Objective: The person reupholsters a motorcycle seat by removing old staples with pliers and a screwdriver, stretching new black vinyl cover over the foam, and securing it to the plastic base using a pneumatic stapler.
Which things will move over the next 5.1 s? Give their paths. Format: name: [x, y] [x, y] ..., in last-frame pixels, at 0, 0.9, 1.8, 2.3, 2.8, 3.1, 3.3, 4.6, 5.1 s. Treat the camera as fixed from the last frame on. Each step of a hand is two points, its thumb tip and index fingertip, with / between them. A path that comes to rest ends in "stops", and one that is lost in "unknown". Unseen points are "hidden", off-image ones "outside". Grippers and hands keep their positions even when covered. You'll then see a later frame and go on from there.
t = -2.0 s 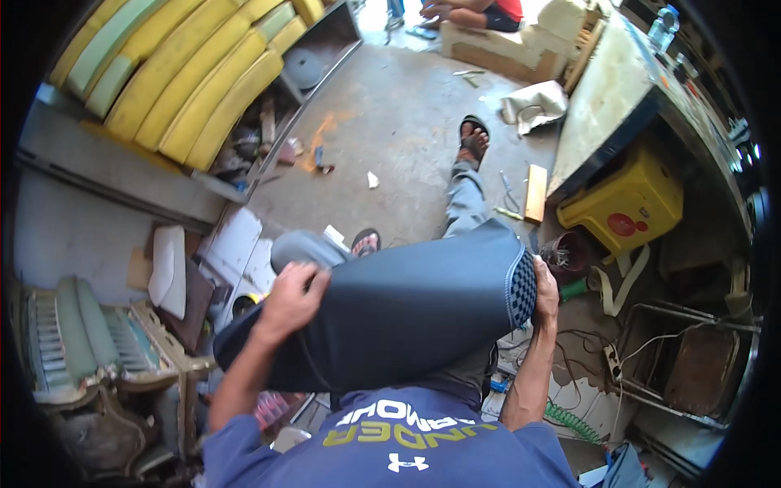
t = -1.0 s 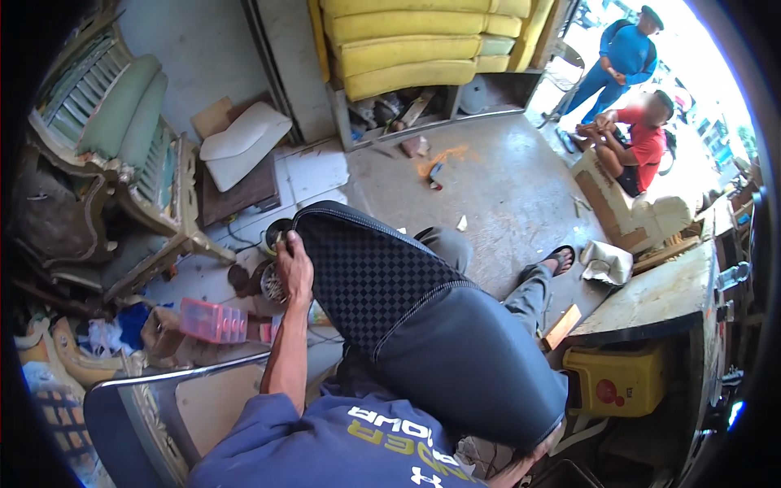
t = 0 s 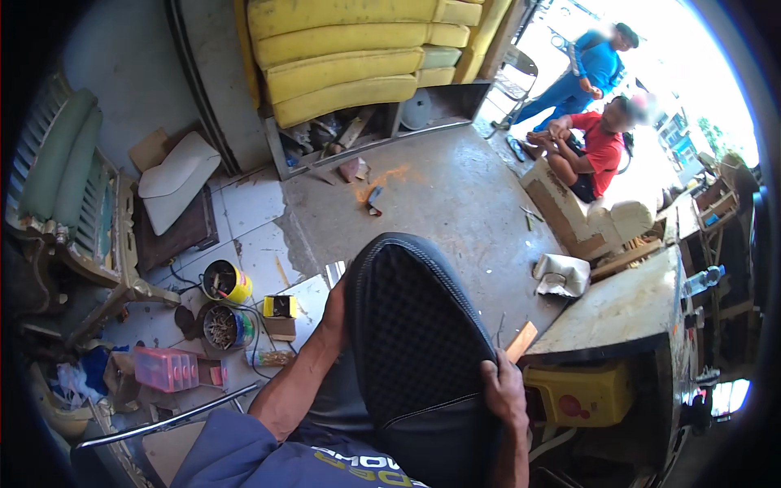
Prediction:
black vinyl-covered motorcycle seat: [421, 360] [632, 303] [497, 355] [509, 340] [500, 342] [516, 330] [509, 331] [498, 317] [500, 311]
right hand: [482, 362]/[493, 346] [594, 389]/[560, 343] [565, 350]/[576, 341] [552, 307]/[551, 310] [560, 306]/[547, 302] [565, 290]/[543, 293] [558, 293]/[544, 296] [534, 292]/[537, 275] [536, 276]/[543, 269]

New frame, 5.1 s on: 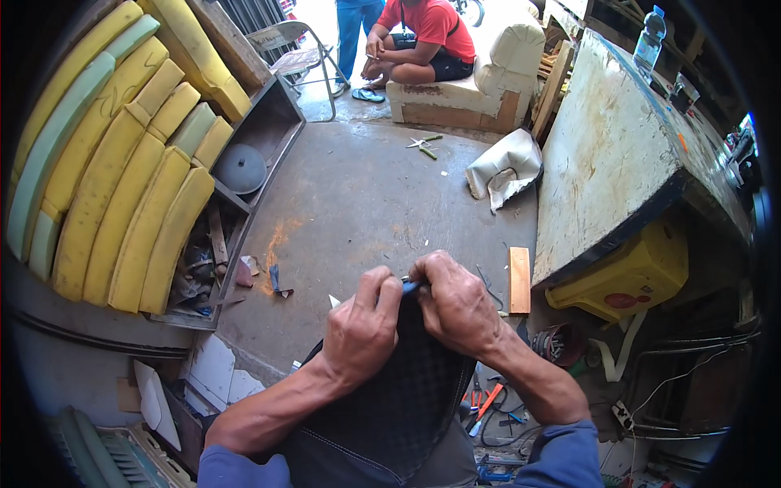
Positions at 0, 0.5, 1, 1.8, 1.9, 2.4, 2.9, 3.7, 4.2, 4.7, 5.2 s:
black vinyl-covered motorcycle seat: [384, 396] [392, 375] [394, 383] [367, 414] [366, 427] [379, 457] [394, 481] [379, 478] outside outside [347, 485]
blue pneumatic stapler: [497, 472] [497, 472] [497, 472] [497, 472] [497, 472] [497, 472] [497, 472] [497, 472] [492, 474] [499, 462] outside
left hand: [387, 300]/[395, 290] [412, 266]/[408, 279] [423, 282]/[439, 297] [400, 325]/[386, 325] [391, 326]/[388, 325] [403, 386]/[405, 369] [429, 420]/[422, 394] [445, 461]/[447, 442] [457, 466]/[447, 444] stops
right hand: [421, 288]/[420, 275] [419, 262]/[428, 268] [422, 273]/[432, 272] [383, 269]/[388, 275] [385, 262]/[381, 270] [511, 278]/[442, 288] [543, 300]/[466, 300] [472, 451]/[486, 442] [488, 475]/[498, 462] [486, 453]/[488, 438] [497, 463]/[500, 449]

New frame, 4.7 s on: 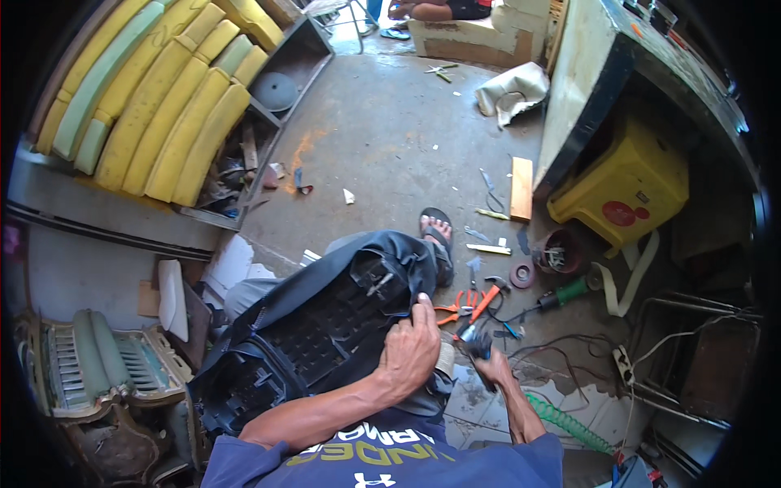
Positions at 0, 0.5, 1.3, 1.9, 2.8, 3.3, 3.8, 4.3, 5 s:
black vinyl-covered motorcycle seat: [315, 335] [319, 330] [317, 327] [55, 181] [239, 283] [397, 331] [333, 317] [301, 301] [307, 304]
blue pneumatic stapler: [481, 354] [453, 318] [489, 355] hidden hidden hidden hidden hidden hidden
left hand: [429, 324]/[419, 293] [427, 325]/[424, 297] [404, 299]/[415, 272] unknown
right hand: [475, 360]/[480, 346] [469, 323]/[473, 306] [487, 361]/[500, 350] [324, 251]/[311, 233] [384, 235]/[401, 245] [592, 336]/[596, 335] [290, 241]/[328, 240] [270, 231]/[304, 248] [257, 237]/[277, 242]

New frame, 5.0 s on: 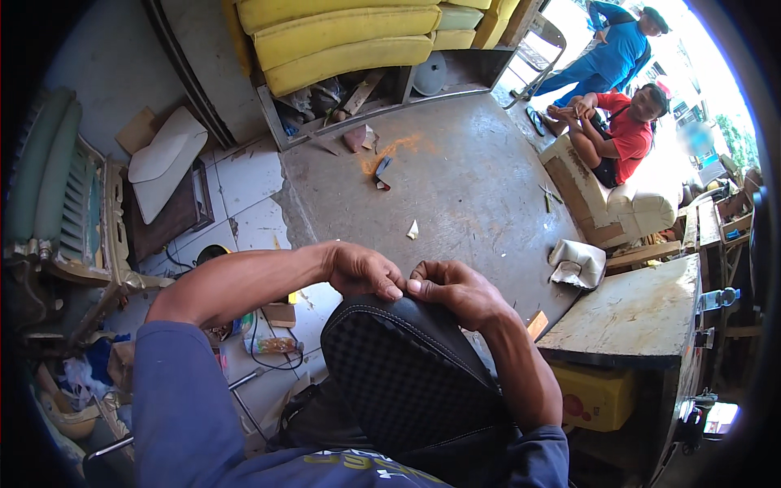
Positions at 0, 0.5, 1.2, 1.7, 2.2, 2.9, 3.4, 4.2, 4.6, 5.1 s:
black vinyl-covered motorcycle seat: [421, 393] [419, 373] [403, 376] [396, 362] [395, 350] [390, 348] [398, 353] [418, 376] [416, 405] [419, 407]
left hand: [396, 289]/[406, 305] [401, 291]/[399, 282] [380, 310]/[388, 284] [372, 267]/[380, 257] [384, 255]/[387, 265] [358, 274]/[372, 270] [374, 291]/[379, 293] [364, 303]/[371, 301] [345, 315]/[353, 313] [332, 310]/[341, 308]
right hand: [407, 283]/[411, 296] [411, 300]/[416, 278] [402, 308]/[412, 301] [401, 282]/[401, 272] [390, 251]/[397, 259] [368, 256]/[378, 277] [394, 248]/[403, 256] [322, 320]/[339, 269] [536, 414]/[552, 406] outside/[518, 473]

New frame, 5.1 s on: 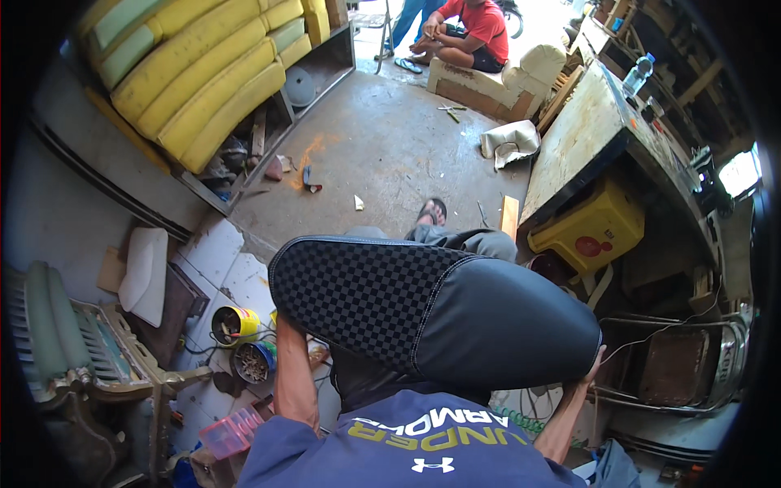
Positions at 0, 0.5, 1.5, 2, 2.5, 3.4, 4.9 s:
black vinyl-covered motorcycle seat: [433, 311] [405, 221] [442, 251] [426, 254] [428, 252] [421, 249] [434, 244]
blue pneumatic stapler: hidden hidden [456, 381] [448, 378] [497, 340] [486, 343] [514, 355]
left hand: [308, 266]/[314, 260] [459, 215]/[483, 192] [458, 335]/[462, 329] [448, 340]/[452, 334] [455, 339]/[457, 333] [457, 340]/[454, 337] [469, 333]/[472, 309]
right hand: [601, 346]/[582, 332] [494, 223]/[470, 208] [457, 386]/[465, 373] [448, 386]/[455, 372] [494, 352]/[496, 345] [486, 353]/[495, 358] [508, 364]/[506, 361]

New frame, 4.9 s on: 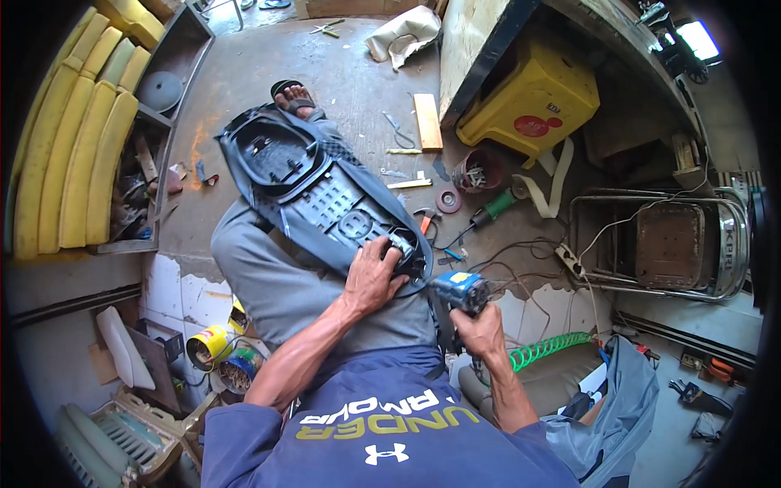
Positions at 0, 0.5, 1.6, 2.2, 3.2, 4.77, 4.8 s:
black vinyl-covered motorcycle seat: [323, 198] [320, 197] [315, 196] [317, 193] [314, 202] [294, 221] [295, 221]
blue pneumatic stapler: [461, 294] [448, 292] [445, 284] [442, 276] [440, 285] [421, 277] [426, 271]
left hand: [404, 280]/[395, 255] [416, 278]/[402, 262] [421, 273]/[410, 253] [426, 265]/[415, 246] [399, 288]/[384, 270] [358, 258]/[365, 258] [355, 257]/[361, 254]
right hand: [455, 309]/[456, 301] [440, 307]/[448, 311] [435, 296]/[447, 299] [434, 289]/[445, 294] [443, 298]/[453, 293] [440, 282]/[435, 270] [443, 279]/[439, 267]

